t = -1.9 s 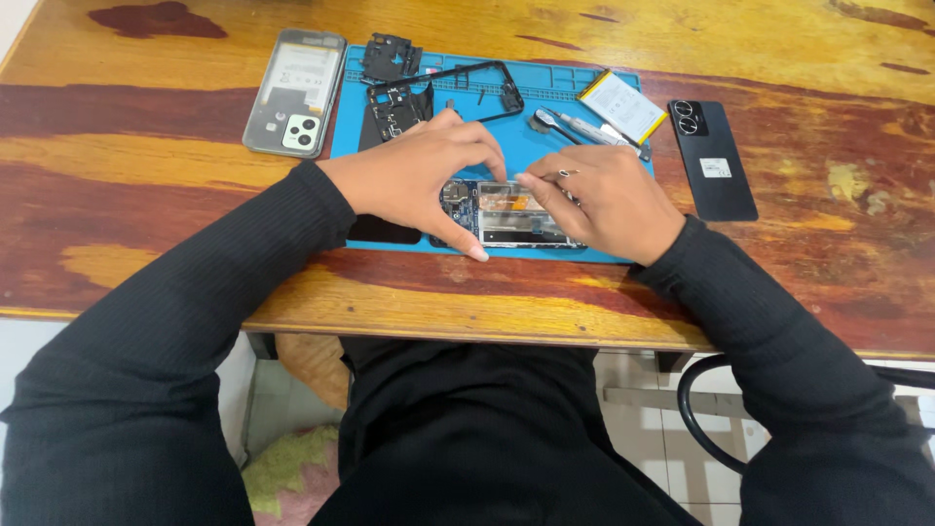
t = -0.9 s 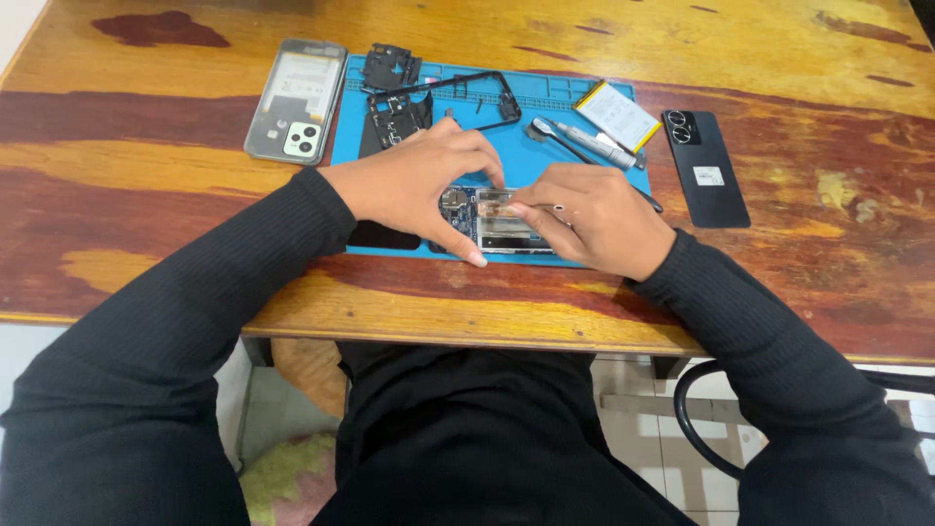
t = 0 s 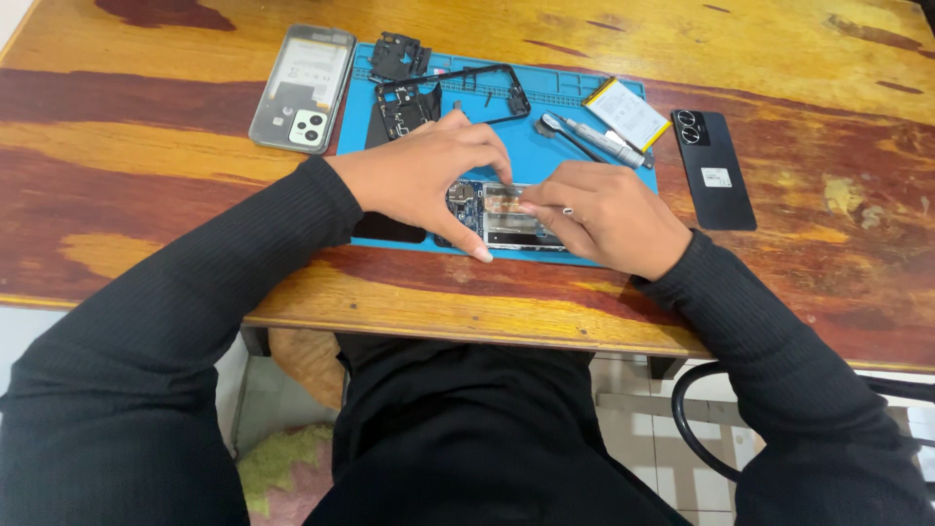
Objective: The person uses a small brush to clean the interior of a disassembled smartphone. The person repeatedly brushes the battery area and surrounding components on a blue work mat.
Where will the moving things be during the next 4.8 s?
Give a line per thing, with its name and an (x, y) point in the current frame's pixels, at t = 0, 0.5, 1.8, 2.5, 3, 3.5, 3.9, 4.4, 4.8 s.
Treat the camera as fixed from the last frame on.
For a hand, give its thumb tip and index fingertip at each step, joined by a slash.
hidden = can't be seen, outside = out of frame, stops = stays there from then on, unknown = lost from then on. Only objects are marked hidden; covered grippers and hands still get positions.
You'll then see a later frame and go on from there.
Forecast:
thin metal tweezers: (548, 206) (545, 209) (545, 204) (542, 206) (549, 194) (563, 185) (558, 190) (564, 188) (556, 161)
right hand: (532, 216)/(530, 199) (528, 220)/(526, 207) (528, 212)/(525, 198) (527, 217)/(519, 202) (529, 204)/(524, 195) (544, 197)/(538, 188) (538, 201)/(536, 192) (540, 202)/(540, 194) (563, 184)/(581, 184)

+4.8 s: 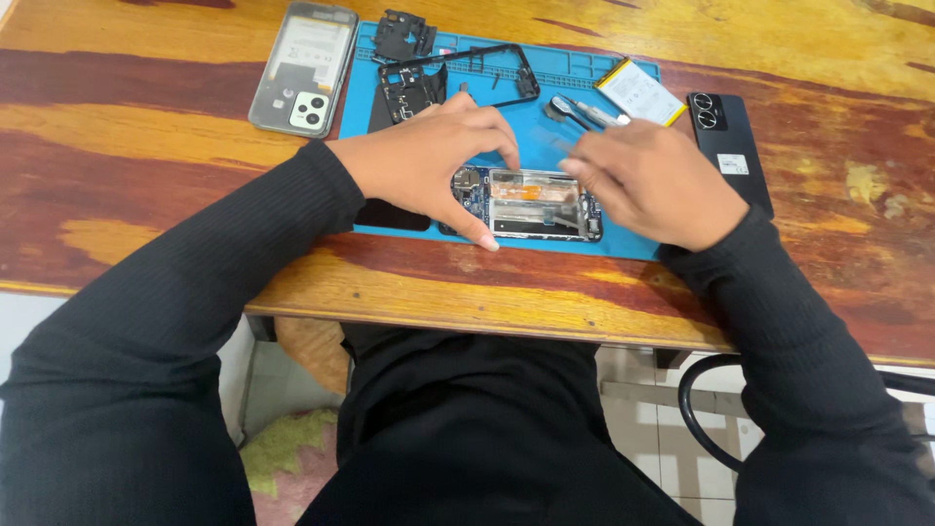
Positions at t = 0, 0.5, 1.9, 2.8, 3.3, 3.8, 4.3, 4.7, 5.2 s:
right hand: (570, 172)/(588, 172) (560, 205)/(520, 168) (605, 184)/(557, 166) (581, 203)/(533, 173) (580, 201)/(537, 173) (573, 198)/(531, 175) (575, 201)/(535, 177) (570, 198)/(529, 178) (565, 199)/(529, 178)

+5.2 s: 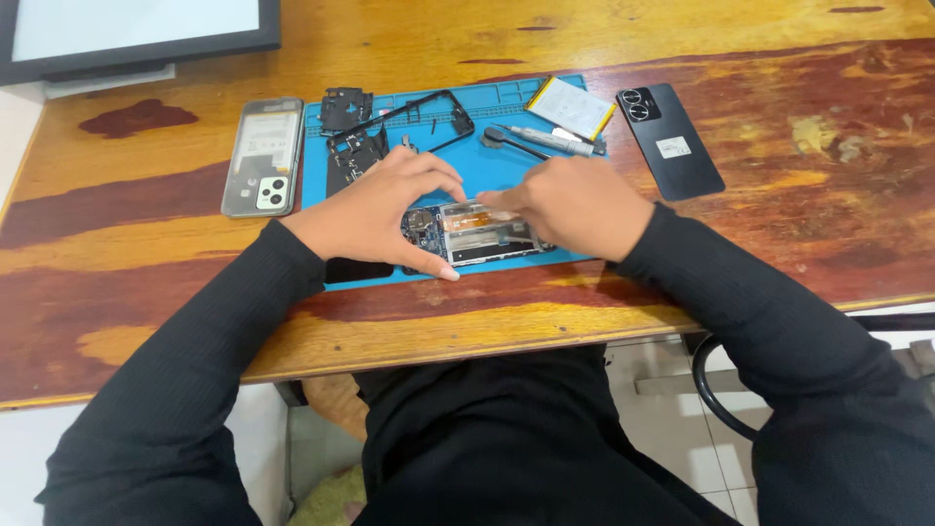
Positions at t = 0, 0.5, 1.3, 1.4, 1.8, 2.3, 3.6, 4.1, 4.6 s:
right hand: (516, 214)/(479, 202) (517, 206)/(482, 195) (520, 208)/(483, 192) (516, 208)/(484, 197) (523, 212)/(486, 195) (517, 210)/(481, 201) (520, 200)/(478, 192) (531, 197)/(484, 196) (524, 206)/(477, 197)

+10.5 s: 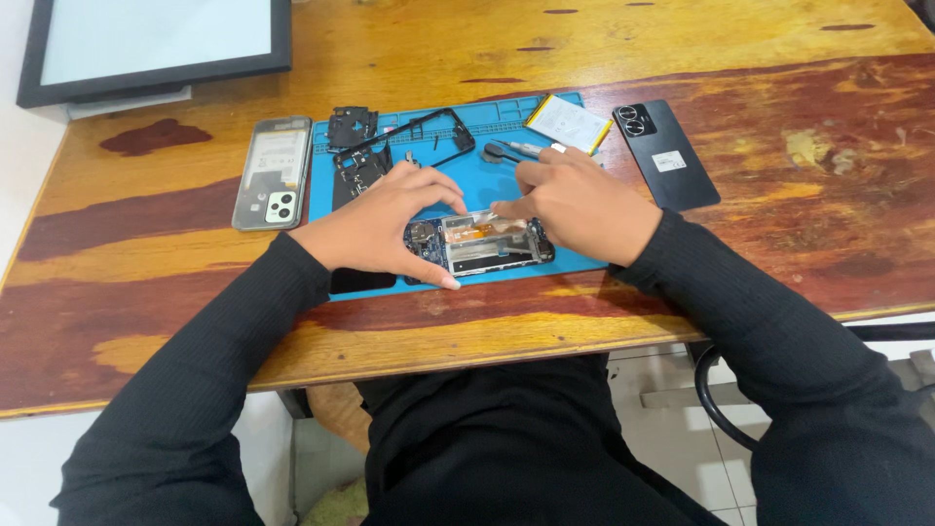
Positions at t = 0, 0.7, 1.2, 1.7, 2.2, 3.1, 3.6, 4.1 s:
right hand: (544, 218)/(495, 213) (537, 216)/(492, 213) (545, 220)/(495, 213) (529, 224)/(490, 214) (517, 219)/(480, 207) (521, 229)/(477, 214) (519, 230)/(473, 221) (527, 226)/(484, 216)

